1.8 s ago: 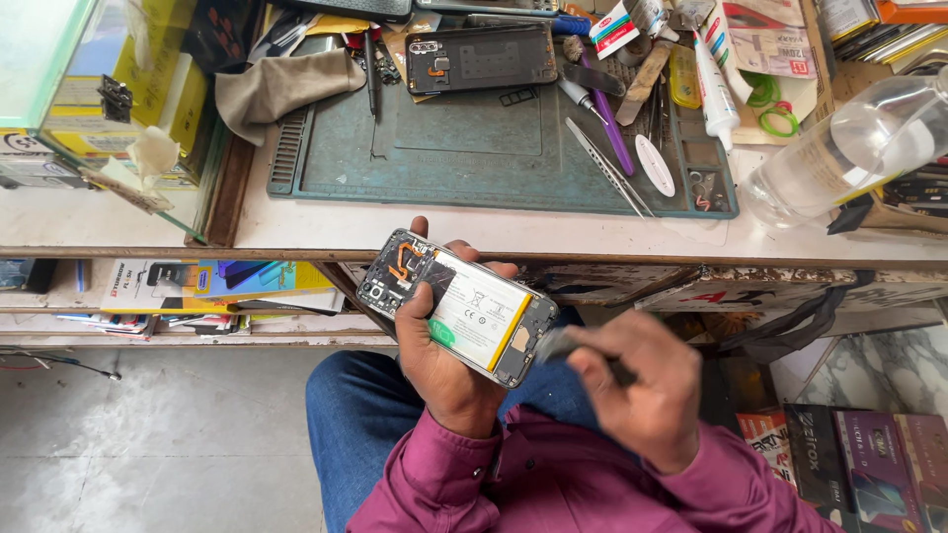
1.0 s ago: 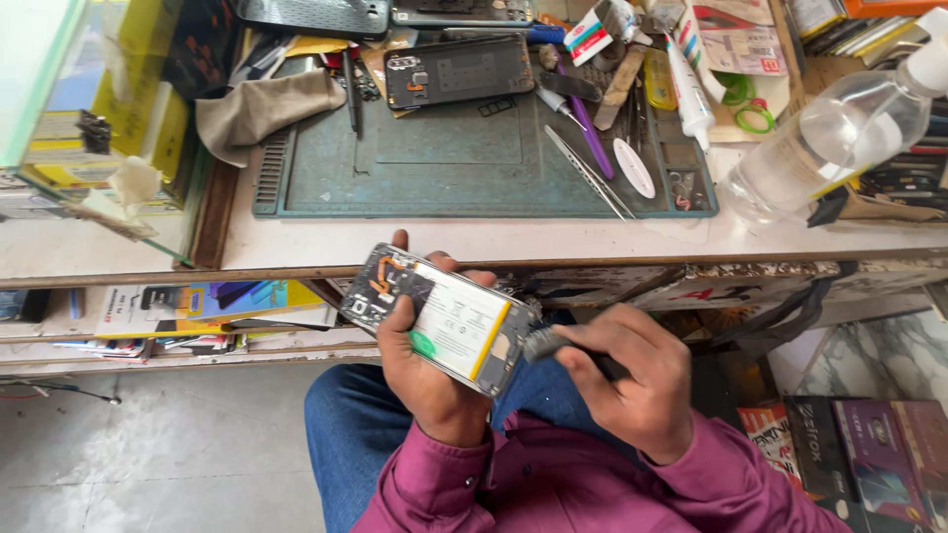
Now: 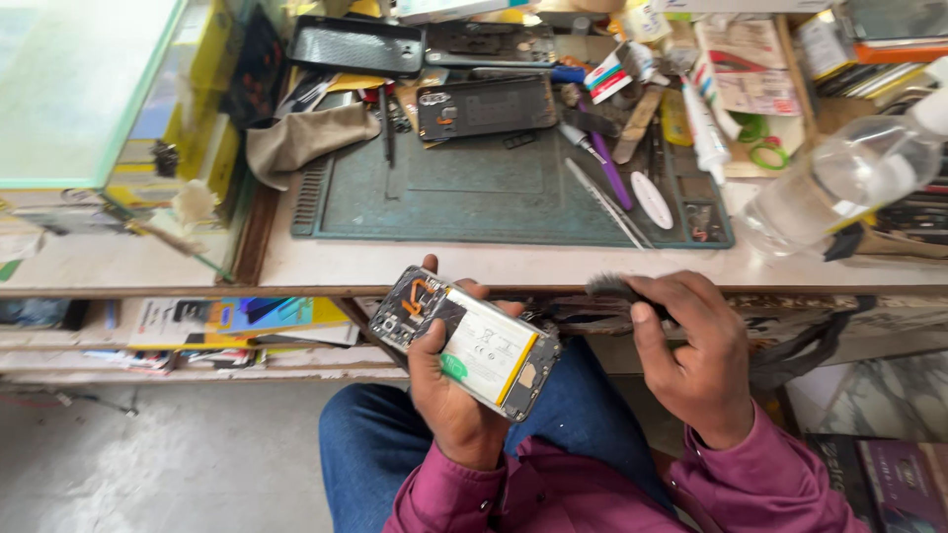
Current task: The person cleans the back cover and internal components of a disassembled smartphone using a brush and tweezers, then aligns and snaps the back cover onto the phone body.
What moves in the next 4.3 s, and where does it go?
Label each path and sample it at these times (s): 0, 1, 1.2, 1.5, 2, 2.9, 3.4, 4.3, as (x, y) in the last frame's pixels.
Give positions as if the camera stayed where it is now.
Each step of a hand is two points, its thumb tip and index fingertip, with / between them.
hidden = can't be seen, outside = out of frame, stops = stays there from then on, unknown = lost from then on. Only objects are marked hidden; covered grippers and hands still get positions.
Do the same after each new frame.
smartphone body: (467, 342) (473, 338) (475, 339) (477, 340) (483, 344) (510, 378) (513, 370) (519, 374)
blue phone back cover with black inside: (486, 108) (486, 108) (484, 105) (487, 103) (519, 202) (582, 366) (560, 365) (610, 320)
black cleaning brush: (634, 298) hidden hidden hidden hidden (677, 202) stops
left hand: (436, 326)/(427, 261) (460, 324)/(438, 257) (464, 327)/(443, 262) (467, 324)/(444, 259) (475, 326)/(454, 271) (544, 360)/(525, 302) (544, 358)/(525, 310) (519, 351)/(507, 295)
right hand: (642, 300)/(638, 276) (543, 144)/(523, 73) (521, 139)/(496, 60) (516, 139)/(497, 51) (554, 255)/(551, 142) (631, 428)/(602, 373) (593, 425)/(577, 361) (671, 357)/(612, 309)

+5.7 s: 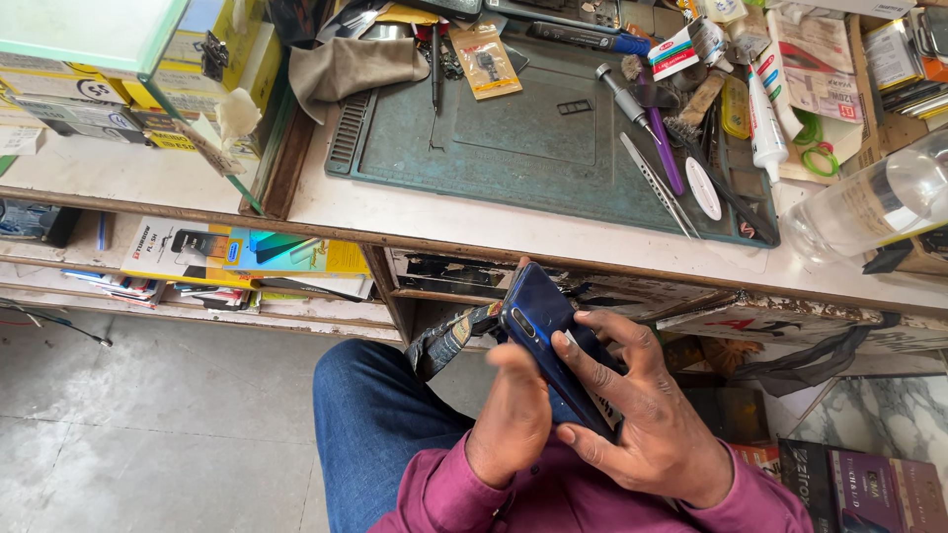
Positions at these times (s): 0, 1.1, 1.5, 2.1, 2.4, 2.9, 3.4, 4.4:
smartphone body: (551, 363) (519, 328) (527, 348) (504, 362) (500, 365) (504, 353) (518, 352) (541, 381)
blue phone back cover with black inside: (563, 348) (519, 325) (520, 352) (500, 364) (496, 368) (499, 356) (515, 352) (538, 382)
left hand: (517, 355)/(565, 308) (489, 301)/(509, 253) (458, 290)/(510, 309) (441, 302)/(490, 324) (429, 310)/(487, 326) (456, 316)/(500, 328) (488, 333)/(518, 351) (563, 411)/(512, 370)
right hand: (560, 437)/(557, 344) (568, 414)/(556, 435) (530, 433)/(551, 417) (520, 462)/(589, 453) (521, 464)/(580, 449) (514, 422)/(563, 428) (512, 383)/(563, 403) (557, 403)/(607, 413)

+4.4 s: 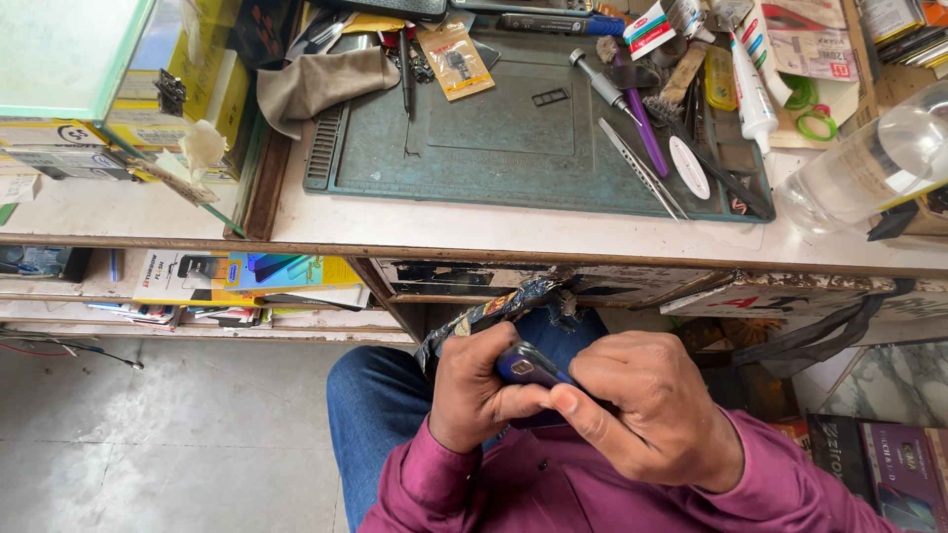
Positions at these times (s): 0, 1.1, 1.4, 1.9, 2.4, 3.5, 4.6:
smartphone body: (536, 378) (563, 397) (549, 394) (547, 393) (556, 384) (533, 400) (519, 381)
blue phone back cover with black inside: (533, 379) (564, 402) (549, 401) (548, 403) (554, 396) (533, 406) (519, 388)
left hand: (560, 406)/(511, 367) (566, 434)/(524, 376) (524, 412)/(496, 394) (528, 403)/(515, 391) (522, 393)/(530, 363) (510, 413)/(488, 379) (486, 392)/(460, 368)
right hand: (550, 400)/(603, 406) (576, 422)/(600, 398) (578, 431)/(572, 383) (566, 431)/(575, 389) (572, 401)/(587, 369) (568, 435)/(571, 394) (587, 404)/(579, 369)

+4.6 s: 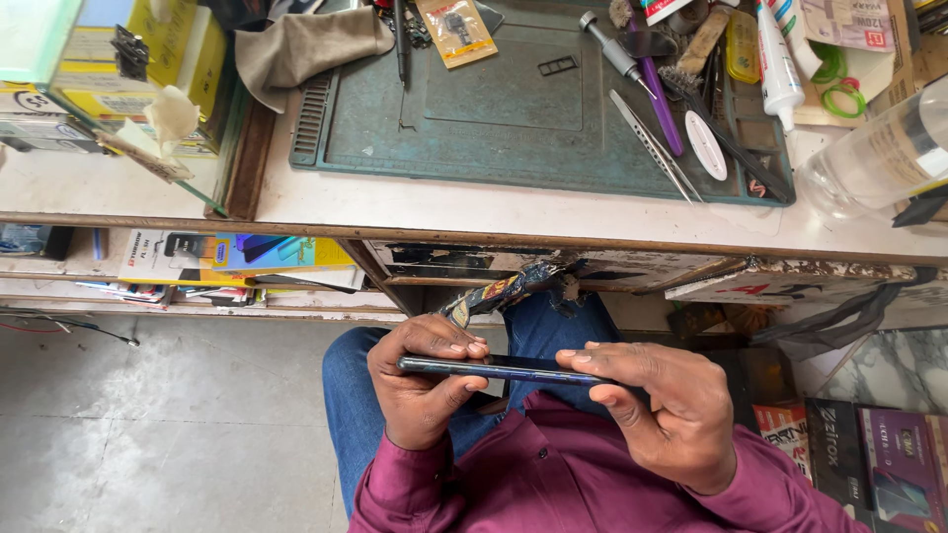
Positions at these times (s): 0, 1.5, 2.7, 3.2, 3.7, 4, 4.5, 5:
smartphone body: (518, 367) (558, 380) (559, 382) (560, 375) (554, 363) (517, 419) (485, 352) (452, 325)
blue phone back cover with black inside: (518, 375) (558, 391) (559, 389) (560, 380) (554, 373) (520, 438) (494, 355) (469, 330)
left hand: (484, 378)/(457, 353) (552, 400)/(548, 370) (528, 369)/(551, 349) (545, 395)/(545, 369) (518, 379)/(536, 350) (514, 387)/(546, 345) (481, 345)/(497, 342) (457, 333)/(468, 306)
right hand: (589, 392)/(581, 355) (570, 406)/(564, 357) (574, 399)/(582, 370) (578, 394)/(582, 363) (594, 379)/(592, 357) (578, 416)/(569, 398) (580, 61)/(576, 50) (564, 68)/(574, 54)

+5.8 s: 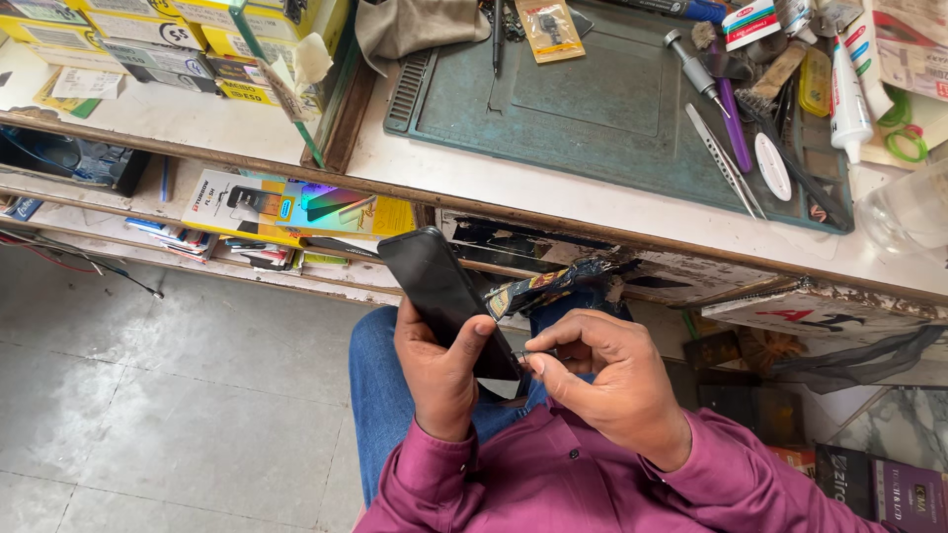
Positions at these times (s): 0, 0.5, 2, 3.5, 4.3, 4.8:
smartphone body: (452, 308) (452, 304) (449, 308) (460, 304) (491, 306) (491, 325)
left hand: (487, 318)/(448, 277) (499, 315)/(454, 280) (500, 320)/(448, 288) (501, 316)/(462, 276) (517, 315)/(492, 276) (541, 366)/(507, 297)
right hand: (538, 363)/(532, 348) (540, 360)/(532, 349) (533, 354)/(532, 340) (529, 359)/(523, 349) (525, 370)/(526, 330) (521, 385)/(530, 360)

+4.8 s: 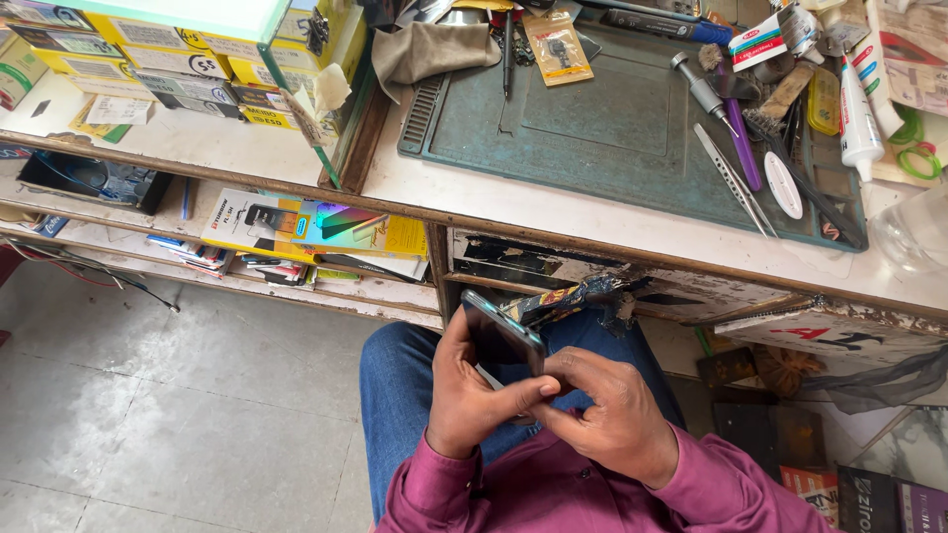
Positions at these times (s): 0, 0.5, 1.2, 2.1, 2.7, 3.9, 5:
smartphone body: (502, 343) (491, 364) (497, 367) (509, 370) (520, 333) (575, 107) (592, 144)
blue phone back cover with black inside: (504, 323) (492, 352) (499, 362) (521, 357) hidden (582, 107) (603, 149)
purple toothbrush: (739, 133) (739, 133) (739, 133) (785, 120) (861, 71) (721, 84) (661, 177)
left hand: (552, 385)/(518, 315) (543, 398)/(493, 346) (552, 413)/(503, 354) (539, 413)/(507, 320) (553, 379)/(521, 286) (565, 154)/(589, 57) (592, 178)/(620, 91)
right hand: (532, 404)/(542, 379) (586, 441)/(604, 403) outside (800, 146)/(801, 111) (871, 118)/(853, 123) (744, 120)/(744, 100) (679, 157)/(681, 143)

